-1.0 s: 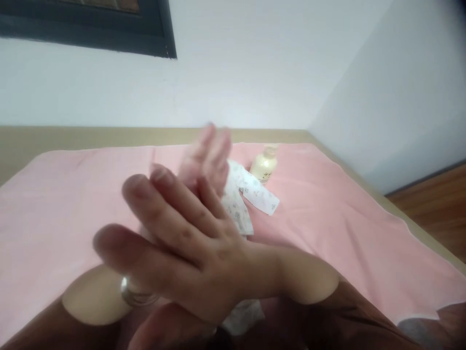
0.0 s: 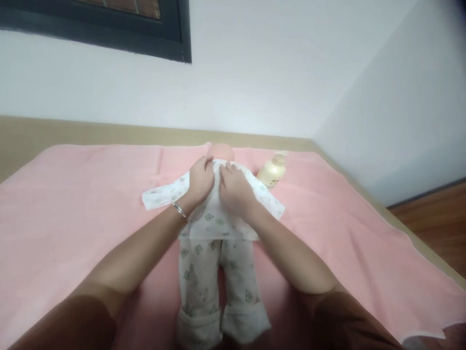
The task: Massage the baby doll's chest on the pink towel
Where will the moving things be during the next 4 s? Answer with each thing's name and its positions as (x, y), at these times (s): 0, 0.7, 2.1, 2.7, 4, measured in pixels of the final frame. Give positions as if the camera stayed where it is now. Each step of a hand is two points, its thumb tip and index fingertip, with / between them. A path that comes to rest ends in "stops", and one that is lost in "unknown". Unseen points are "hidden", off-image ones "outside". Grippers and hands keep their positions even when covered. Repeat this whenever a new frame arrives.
left hand: (209, 165)/(215, 158) (206, 175)/(212, 169) stops
right hand: (224, 180)/(217, 170) (218, 178)/(217, 165) (218, 184)/(220, 170) (215, 180)/(215, 167) (207, 195)/(206, 178)

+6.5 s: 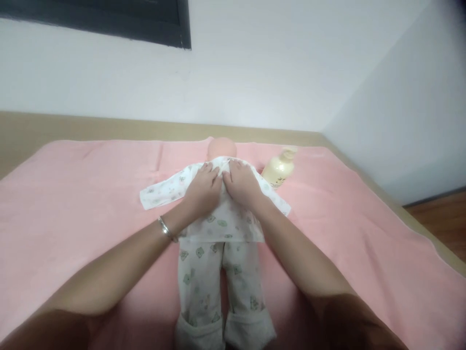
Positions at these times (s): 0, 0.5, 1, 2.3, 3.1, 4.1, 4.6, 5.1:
left hand: (218, 178)/(222, 173) (212, 174)/(212, 164) (216, 177)/(220, 169) (210, 174)/(213, 164) (214, 178)/(216, 164) (216, 178)/(215, 166) (214, 172)/(214, 164) (217, 179)/(217, 167)
right hand: (226, 171)/(228, 166) (223, 179)/(220, 166) (225, 175)/(223, 163) (221, 177)/(226, 161) (225, 180)/(226, 172) (224, 173)/(226, 162) (226, 187)/(221, 175) (225, 175)/(227, 162)

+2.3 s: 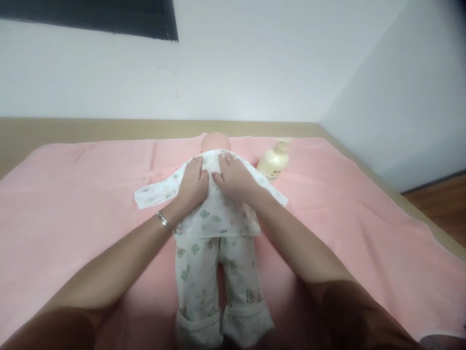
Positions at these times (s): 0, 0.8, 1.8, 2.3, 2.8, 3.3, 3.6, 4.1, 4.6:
right hand: (216, 173)/(221, 157) (219, 176)/(221, 168) (219, 169)/(220, 157) (221, 183)/(216, 172) (220, 171)/(221, 158) (220, 188)/(215, 167) (218, 173)/(215, 163) (218, 176)/(217, 166) (221, 172)/(211, 158)

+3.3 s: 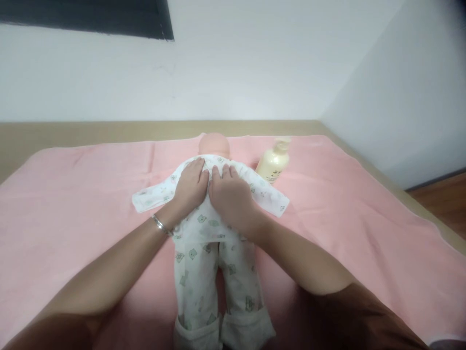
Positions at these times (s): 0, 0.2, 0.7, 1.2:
right hand: (218, 190)/(213, 169) (216, 175)/(213, 164) (216, 178)/(215, 167) (218, 173)/(209, 159)

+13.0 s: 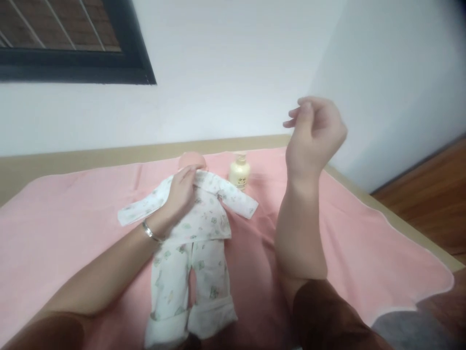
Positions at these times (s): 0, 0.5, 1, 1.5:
right hand: (309, 107)/(290, 110) (260, 121)/(257, 136) (259, 126)/(253, 138) (225, 143)/(228, 157)

